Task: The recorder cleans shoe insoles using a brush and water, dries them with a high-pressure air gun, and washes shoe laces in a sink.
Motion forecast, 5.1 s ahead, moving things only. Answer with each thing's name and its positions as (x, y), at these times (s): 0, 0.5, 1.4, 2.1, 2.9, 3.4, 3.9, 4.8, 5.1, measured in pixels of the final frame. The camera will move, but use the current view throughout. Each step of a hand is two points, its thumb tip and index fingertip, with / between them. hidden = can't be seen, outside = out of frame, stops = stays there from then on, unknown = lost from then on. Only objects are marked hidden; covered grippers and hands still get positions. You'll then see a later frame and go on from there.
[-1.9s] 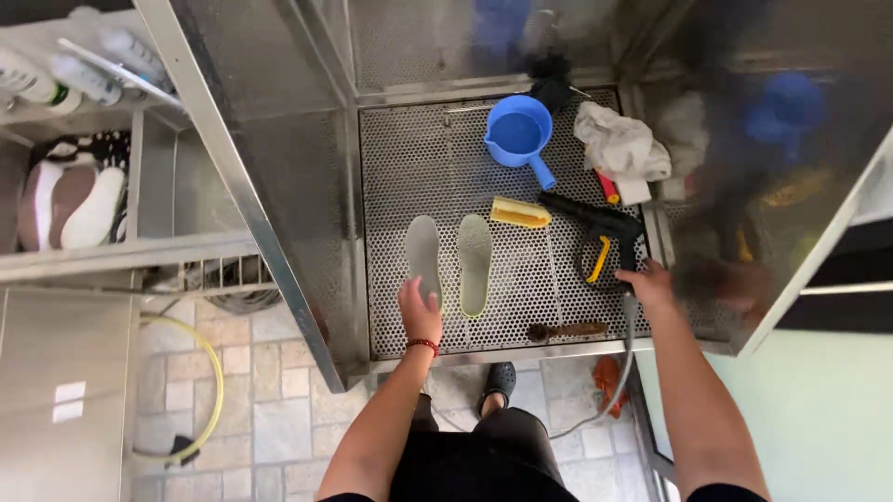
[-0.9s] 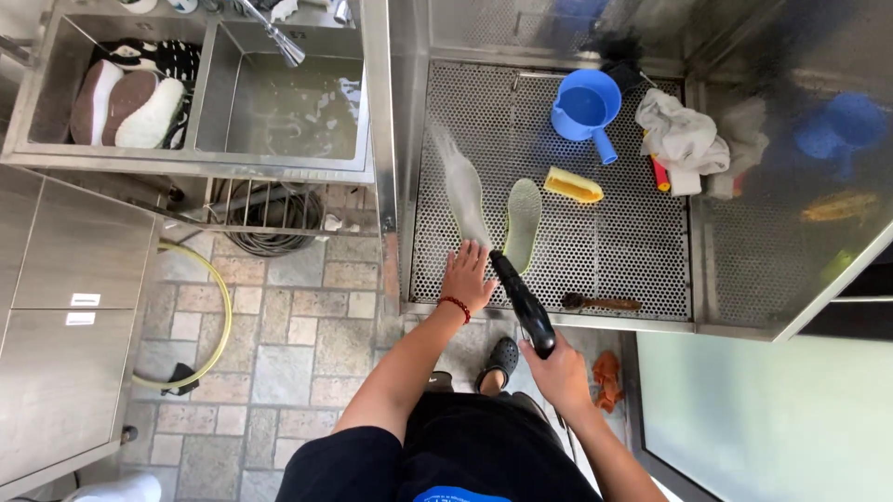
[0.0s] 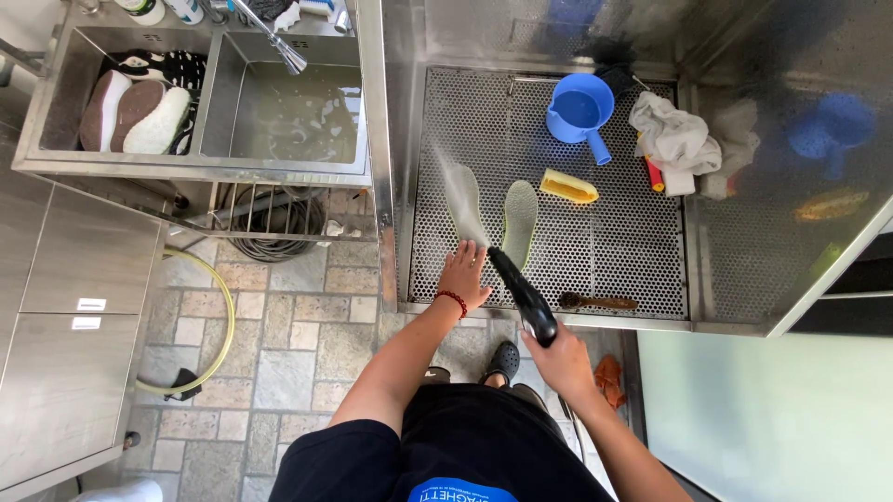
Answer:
black spray gun with yellow trigger: (527, 300) (519, 287) (529, 289) (517, 269) (571, 348) (598, 355) (544, 309) (539, 284) (542, 286)
left hand: (488, 287)/(482, 246) (488, 290)/(482, 247) (486, 286)/(482, 246) (483, 287)/(481, 249) (458, 225)/(463, 207) (493, 226)/(454, 201) (488, 279)/(480, 249) (482, 285)/(480, 251) (481, 281)/(479, 249)
right hand: (524, 330)/(542, 329) (514, 320)/(532, 320) (524, 322)/(542, 324) (516, 306)/(532, 307) (567, 385)/(579, 381) (591, 394)/(599, 394) (542, 339)/(556, 338) (536, 320)/(552, 321) (537, 322)/(552, 320)

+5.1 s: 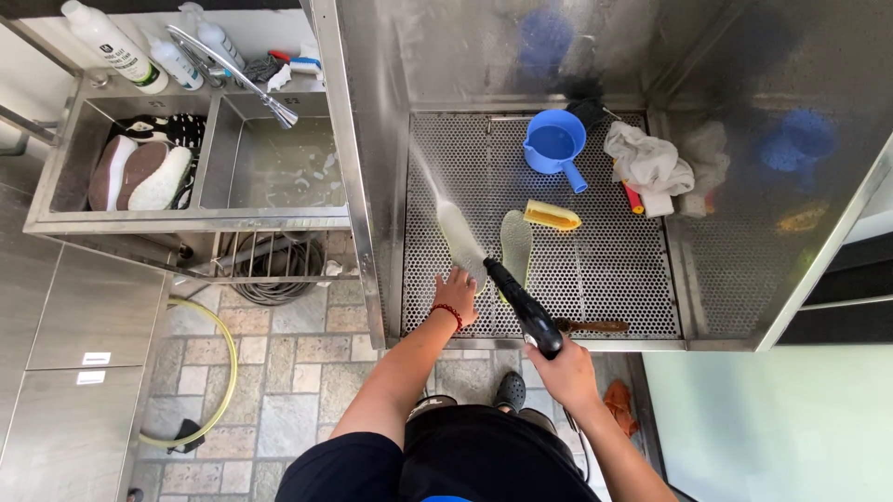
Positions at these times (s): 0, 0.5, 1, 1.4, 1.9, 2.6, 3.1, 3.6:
black spray gun with yellow trigger: (529, 311) (530, 313) (553, 356) (528, 319) (533, 321) (573, 387) (550, 344) (594, 376)
gray and neon green insole: (462, 244) (461, 244) (462, 244) (461, 242) (462, 242) (462, 245) (461, 246) (458, 215)
left hand: (474, 310)/(471, 279) (478, 311)/(470, 279) (478, 310)/(473, 277) (476, 311)/(474, 275) (476, 313)/(473, 276) (473, 311)/(473, 287) (475, 295)/(465, 283) (451, 235)/(448, 232)
right hand: (526, 347)/(542, 344) (530, 349)/(546, 344) (550, 392)/(566, 393) (530, 354)/(546, 353) (531, 359)/(546, 354) (573, 424)/(590, 414) (550, 384)/(565, 383) (592, 417)/(607, 408)

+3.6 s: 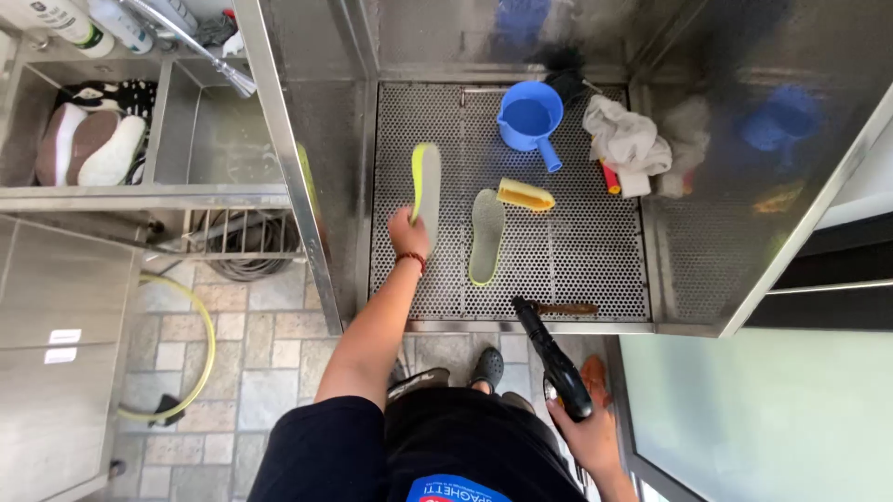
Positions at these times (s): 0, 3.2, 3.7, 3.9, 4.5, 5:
black spray gun with yellow trigger: (555, 363) hidden hidden hidden (498, 332) (552, 327)
gray and neon green insole: (426, 195) (176, 171) (124, 163) (146, 175) (138, 152) (138, 152)
left hand: (419, 217)/(416, 213) (176, 187)/(176, 193) (165, 148)/(159, 142) (179, 165)/(177, 158) (89, 57)/(85, 54) (418, 199)/(417, 198)

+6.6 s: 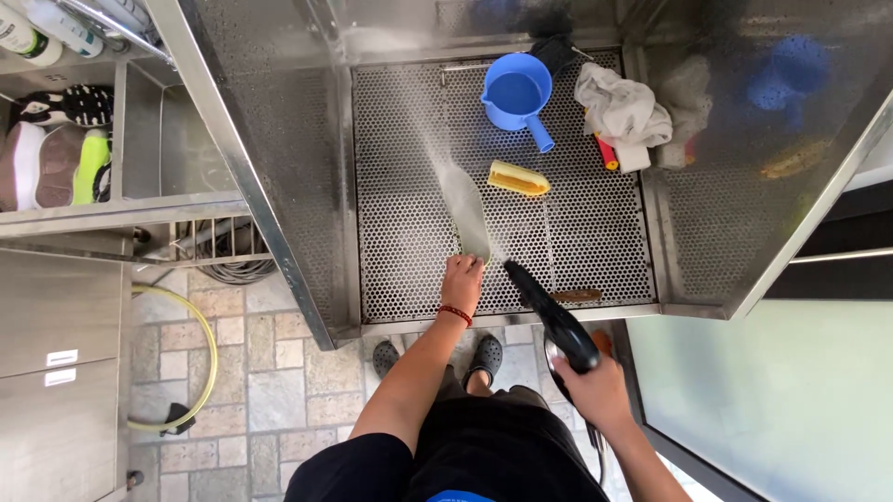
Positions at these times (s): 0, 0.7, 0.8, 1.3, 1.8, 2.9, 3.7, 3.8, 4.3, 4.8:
black spray gun with yellow trigger: (558, 321) (570, 324) (567, 321) (559, 317) (560, 312) (550, 341) (499, 318) (498, 317) (491, 320) (547, 355)
gray and neon green insole: (466, 213) (467, 214) (466, 212) (466, 214) (464, 214) (445, 222) stops
left hand: (478, 272)/(480, 260) (479, 268)/(480, 259) (478, 268)/(478, 261) (481, 269)/(479, 264) (474, 262)/(475, 255) (454, 271)/(444, 251) (454, 274)/(443, 251) (454, 274)/(443, 250) (453, 274)/(441, 251) (466, 275)/(441, 245)
right hand: (558, 363)/(574, 369) (566, 359)/(585, 364) (564, 359)/(582, 363) (556, 353)/(577, 357) (556, 351)/(576, 357) (549, 382)/(567, 387) (500, 349)/(514, 352) (497, 348)/(510, 349) (494, 350)/(508, 350) (539, 386)/(551, 378)

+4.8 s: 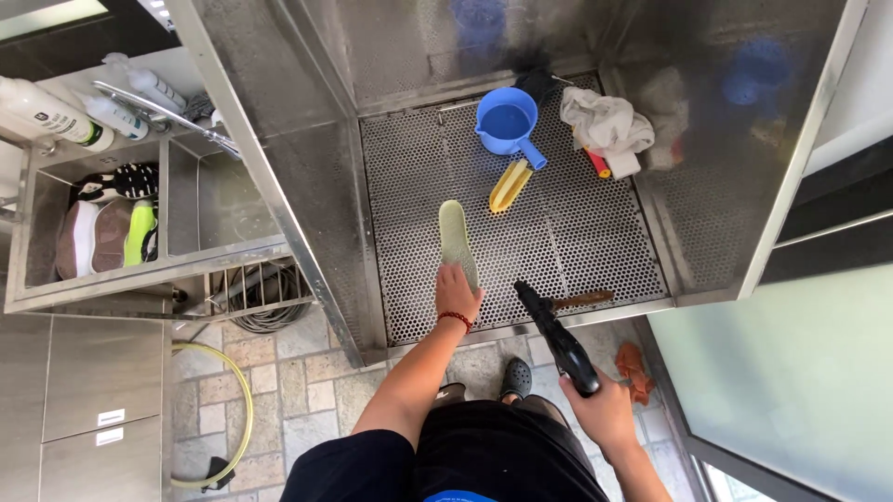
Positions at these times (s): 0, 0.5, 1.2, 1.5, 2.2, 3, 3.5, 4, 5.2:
black spray gun with yellow trigger: (562, 343) (559, 357) (527, 316) (532, 336) (542, 311) (617, 190) (560, 240) hidden hidden
gray and neon green insole: (456, 245) (439, 250) (437, 250) (437, 250) (437, 250) (418, 224) (427, 203) hidden (137, 229)
left hand: (482, 289)/(455, 265) (437, 285)/(440, 272) (441, 285)/(443, 274) (441, 284)/(445, 274) (440, 286)/(439, 272) (403, 230)/(415, 219) (398, 221)/(408, 214) (50, 390)/(46, 386) (43, 415)/(45, 414)
right hand: (562, 380)/(573, 373) (561, 394)/(571, 387) (535, 354)/(548, 347) (544, 369)/(559, 363) (547, 347)/(567, 348) (611, 204)/(644, 199) (467, 233)/(462, 189) unknown

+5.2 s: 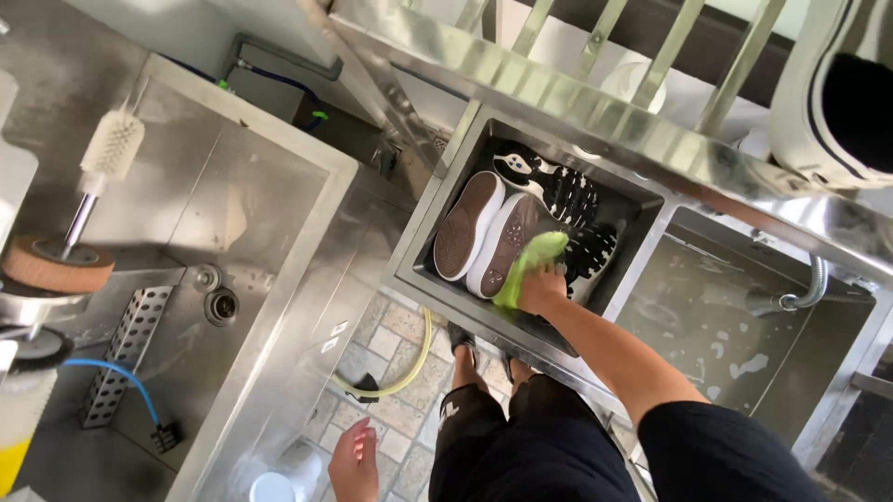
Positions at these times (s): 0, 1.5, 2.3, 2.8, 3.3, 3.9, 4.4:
gray and neon green insole: (532, 268) (564, 276) stops
bunch of white shoelaces: hidden (631, 331) (674, 352) (660, 345) (664, 360) (667, 343) (655, 361)
left hand: (369, 437)/(364, 425) (561, 399)/(557, 384) (598, 410)/(596, 401) (593, 407)/(592, 401) (670, 351)/(664, 340) (667, 332)/(658, 340) (658, 329)/(664, 333)
right hand: (525, 297)/(530, 265) (603, 330)/(618, 320) (705, 340)/(743, 330) (669, 349)/(673, 349) (711, 351)/(698, 358) (675, 333)/(663, 334) (675, 326)/(665, 341)

